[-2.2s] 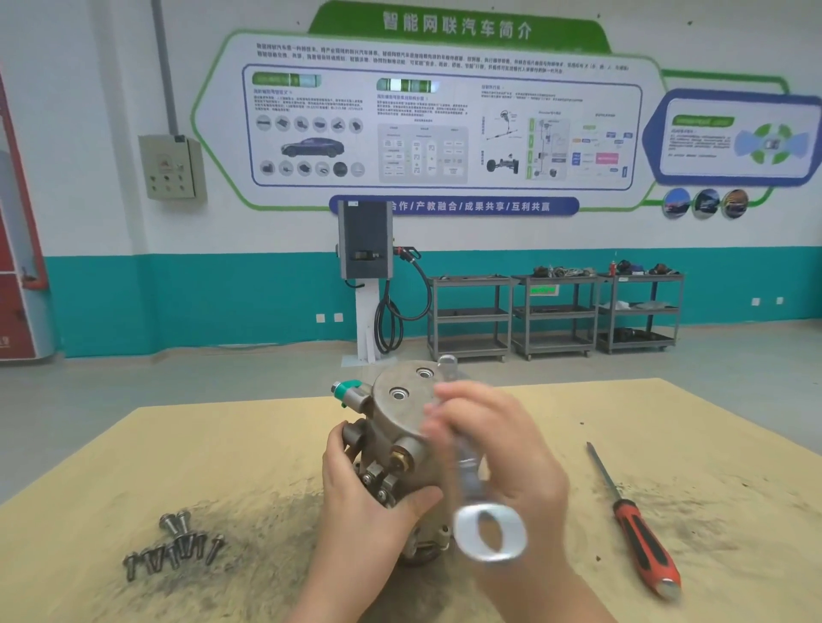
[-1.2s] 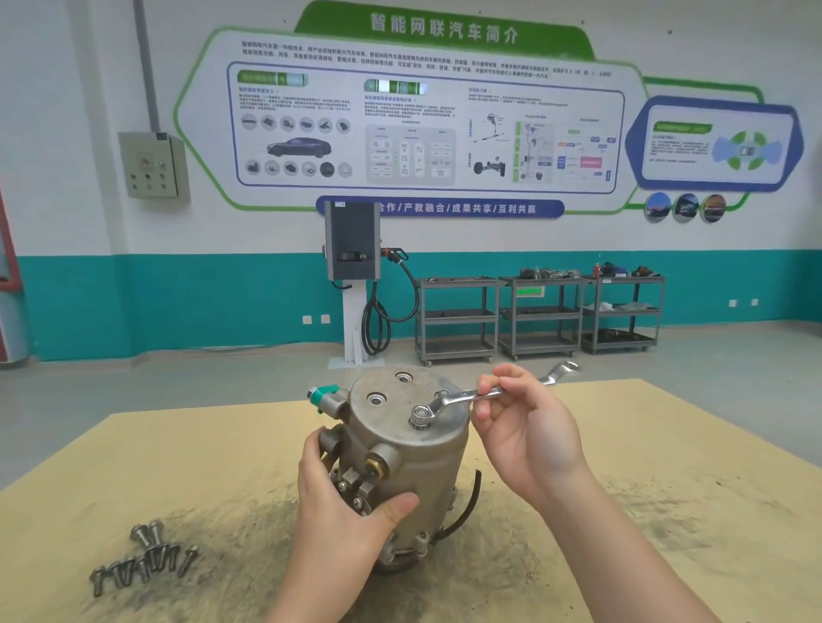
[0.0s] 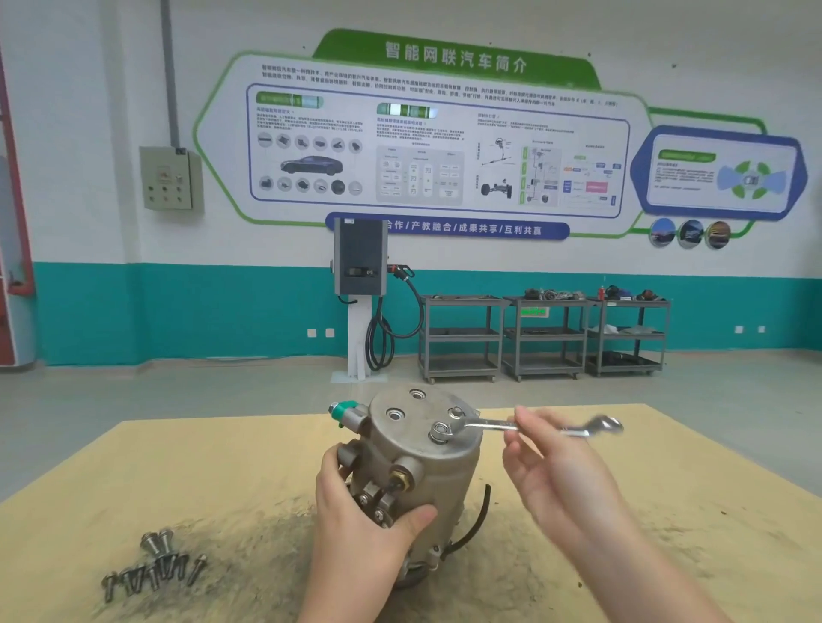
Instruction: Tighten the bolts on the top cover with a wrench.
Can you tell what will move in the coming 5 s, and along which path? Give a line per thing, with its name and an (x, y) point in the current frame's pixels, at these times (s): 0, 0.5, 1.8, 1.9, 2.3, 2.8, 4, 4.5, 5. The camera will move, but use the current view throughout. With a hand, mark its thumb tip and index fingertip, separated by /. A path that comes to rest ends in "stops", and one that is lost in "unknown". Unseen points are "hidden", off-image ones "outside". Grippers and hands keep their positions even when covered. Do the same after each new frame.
silver offset ring wrench: (527, 428) (332, 446) (340, 412) (372, 383) (491, 402) (356, 479) (363, 478) (406, 380) (400, 340)
left hand: (434, 514)/(356, 443) (407, 481)/(359, 445) (438, 518)/(359, 449) (436, 515)/(357, 446) (437, 511)/(357, 443) (410, 520)/(371, 469) (402, 508)/(377, 465) (443, 520)/(350, 451) (442, 515)/(345, 449)
right hand: (511, 411)/(521, 415) (338, 439)/(337, 438) (339, 412)/(346, 407) (368, 381)/(369, 377) (477, 392)/(470, 385) (365, 460)/(350, 458) (365, 473)/(350, 463) (390, 382)/(393, 386) (377, 323)/(379, 333)

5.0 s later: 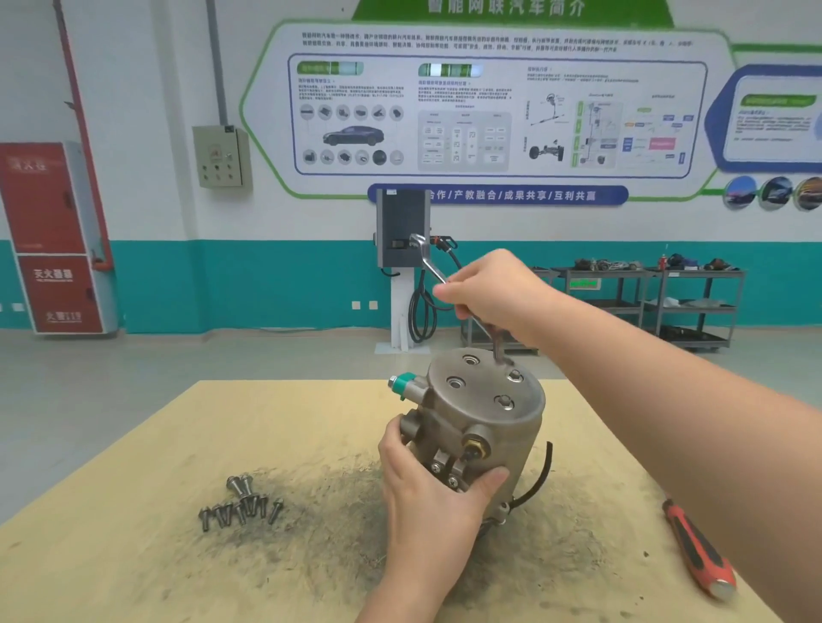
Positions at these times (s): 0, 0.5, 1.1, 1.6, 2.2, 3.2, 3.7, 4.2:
silver offset ring wrench: (462, 303) (555, 438) (550, 435) (543, 440) (565, 433) (580, 327) (590, 321) (582, 344)
large steel flange bolt: (235, 486) (235, 486) (232, 484) (470, 384) (475, 393) (515, 385) (525, 388) (506, 388)
left hand: (506, 475)/(408, 408) (461, 553)/(404, 439) (226, 479)/(229, 493) (467, 377)/(473, 365) (487, 389)/(453, 331) (499, 465)/(399, 372) (514, 496)/(429, 382) (491, 504)/(424, 399)
right hand: (440, 286)/(441, 296) (497, 387)/(507, 400) (513, 389)/(510, 403) (508, 390)/(503, 401) (578, 380)/(533, 396) (578, 300)/(578, 280) (588, 287)/(564, 314) (604, 303)/(589, 324)

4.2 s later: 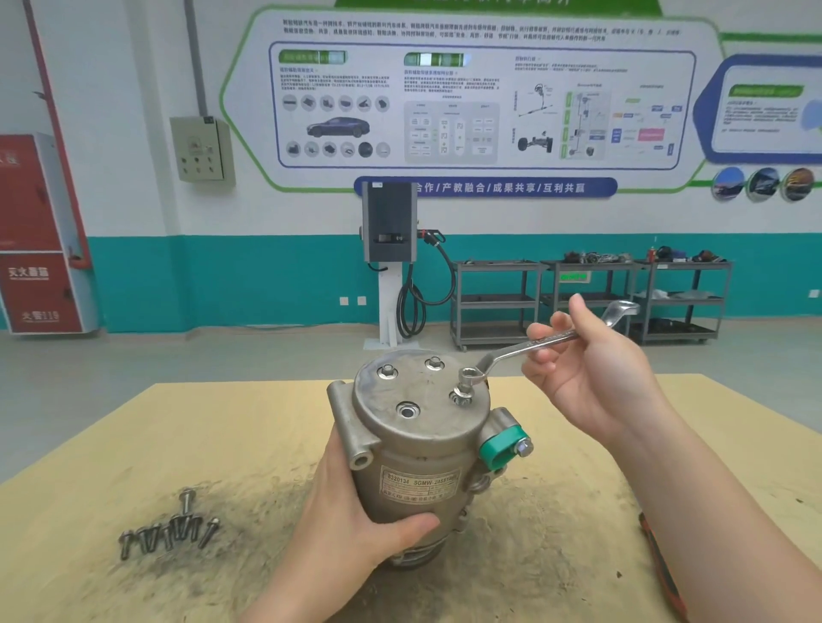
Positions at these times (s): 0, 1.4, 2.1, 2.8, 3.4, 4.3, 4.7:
silver offset ring wrench: (546, 342) (332, 438) (535, 372) (431, 330) (343, 439) (431, 476) (464, 335)
grey metal compressor with green cap: (419, 456) (401, 469) (400, 457) (399, 457) (399, 459) (412, 459) (414, 456)
large steel flange bolt: (461, 393) hidden (430, 392) (438, 395) (441, 395) (446, 396) (463, 392)
left hand: (438, 530)/(370, 407) (415, 554)/(365, 452) (413, 538)/(367, 434) (415, 538)/(367, 428) (423, 540)/(376, 427) (432, 543)/(381, 425) (421, 538)/(369, 426)
right hand: (571, 295)/(553, 319) (322, 447)/(313, 435) (512, 353)/(522, 349) (411, 330)/(410, 335) (336, 442)/(338, 435) (417, 459)/(405, 462) (451, 330)/(452, 327)

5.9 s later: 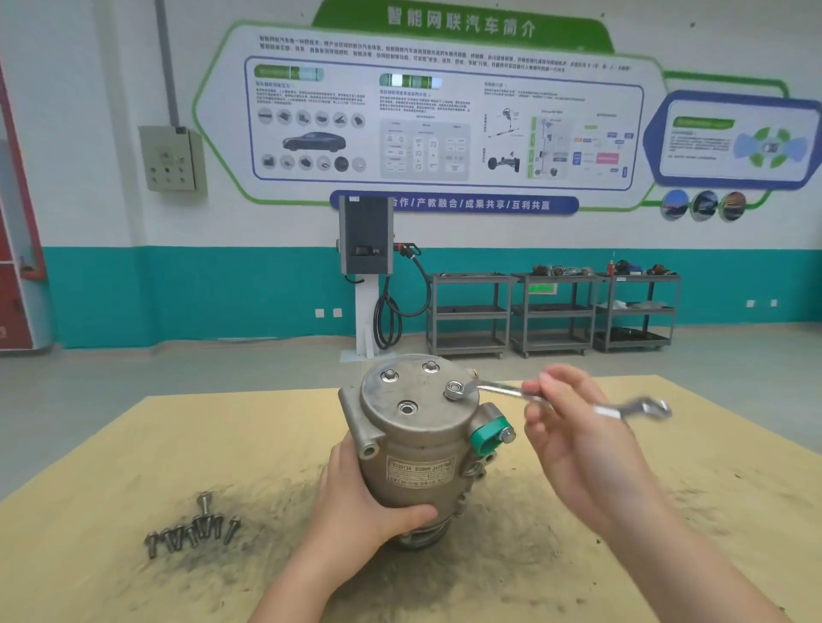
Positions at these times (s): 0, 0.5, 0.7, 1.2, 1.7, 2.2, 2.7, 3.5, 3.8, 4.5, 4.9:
silver offset ring wrench: (552, 402) (387, 349) (455, 342) (364, 422) (501, 354) (366, 396) (528, 365) (397, 350) (461, 345) (475, 268) (500, 404)
grey metal compressor with green cap: (417, 450) (412, 451) (411, 449) (408, 454) (415, 451) (421, 455) (437, 447) (420, 450) (427, 448) (426, 449) (419, 448)
large steel flange bolt: (453, 390) (447, 391) (446, 393) (446, 393) (447, 393) (460, 392) (472, 390) (457, 391) (466, 394) (458, 388) (458, 388)
large steel flange bolt: (204, 504) (204, 504) (204, 504) (204, 504) (204, 504) (204, 504) (204, 504) (204, 504) (204, 504) (204, 504) (255, 478)
left hand: (434, 518)/(382, 432) (434, 520)/(387, 431) (433, 517)/(385, 431) (430, 515)/(388, 428) (433, 516)/(388, 430) (441, 516)/(387, 430) (446, 513)/(387, 415) (439, 523)/(391, 436) (439, 517)/(395, 429) (440, 520)/(399, 425) (285, 468)/(314, 438)
right hand: (532, 384)/(539, 374) (373, 346)/(374, 349) (450, 330)/(439, 330) (358, 424)/(353, 423) (489, 347)/(482, 343) (355, 394)/(360, 396) (518, 358)/(510, 349) (379, 345)/(379, 344) (448, 339)/(445, 340) (466, 255)/(467, 261) (452, 388)/(450, 363)

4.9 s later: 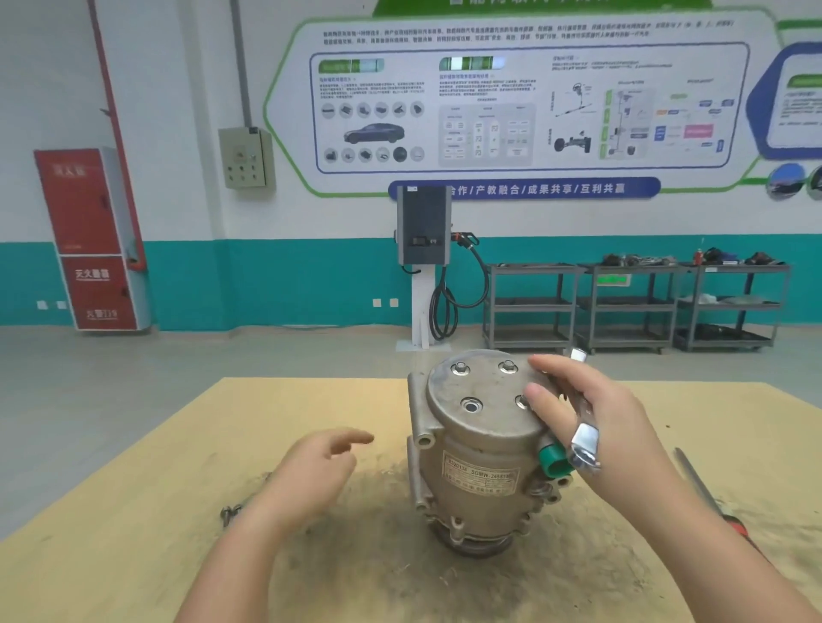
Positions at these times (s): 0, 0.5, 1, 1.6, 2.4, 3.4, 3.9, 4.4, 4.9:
silver offset ring wrench: (581, 411) (587, 417) (584, 418) (579, 417) (612, 353) (517, 505) (452, 351) (640, 424) (398, 415)
grey metal compressor with green cap: (485, 452) (490, 449) (490, 451) (493, 452) (508, 442) (485, 448) stops
large steel flange bolt: (321, 467) (396, 436) (498, 395) (487, 393) (515, 405) (524, 398) (509, 410) stops
left hand: (346, 459)/(374, 431) (258, 477)/(273, 479) (497, 393)/(498, 373) (479, 398)/(479, 388) (544, 484)/(409, 368) (481, 464)/(440, 417) (580, 507)/(482, 397) (528, 511)/(439, 428) (515, 512)/(444, 445)
right hand: (525, 390)/(522, 361) (527, 393)/(523, 373) (519, 398)/(522, 376) (516, 397)/(518, 371) (623, 292)/(591, 328) (457, 455)/(494, 473) (436, 354)/(446, 364) (616, 397)/(622, 400) (394, 414)/(415, 414)

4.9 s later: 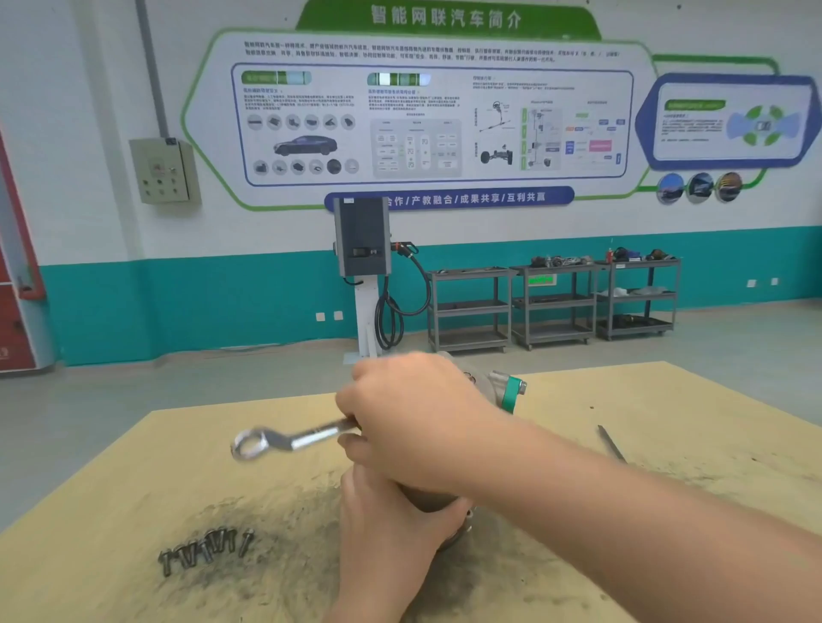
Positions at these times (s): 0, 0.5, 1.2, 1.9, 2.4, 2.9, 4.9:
silver offset ring wrench: (344, 425) (481, 352) (347, 441) (566, 417) (357, 441) (485, 354) (533, 376)
left hand: (462, 503)/(394, 450) (470, 507)/(385, 435) (453, 487)/(401, 441) (475, 503)/(389, 433) (458, 496)/(384, 440) (473, 497)/(380, 439) (470, 501)/(376, 428)
right hand: (341, 425)/(361, 422) (463, 349)/(458, 353) (349, 426)/(360, 428) (540, 392)/(559, 404) (360, 423)/(366, 421) (464, 349)/(467, 351) (535, 367)/(534, 355)

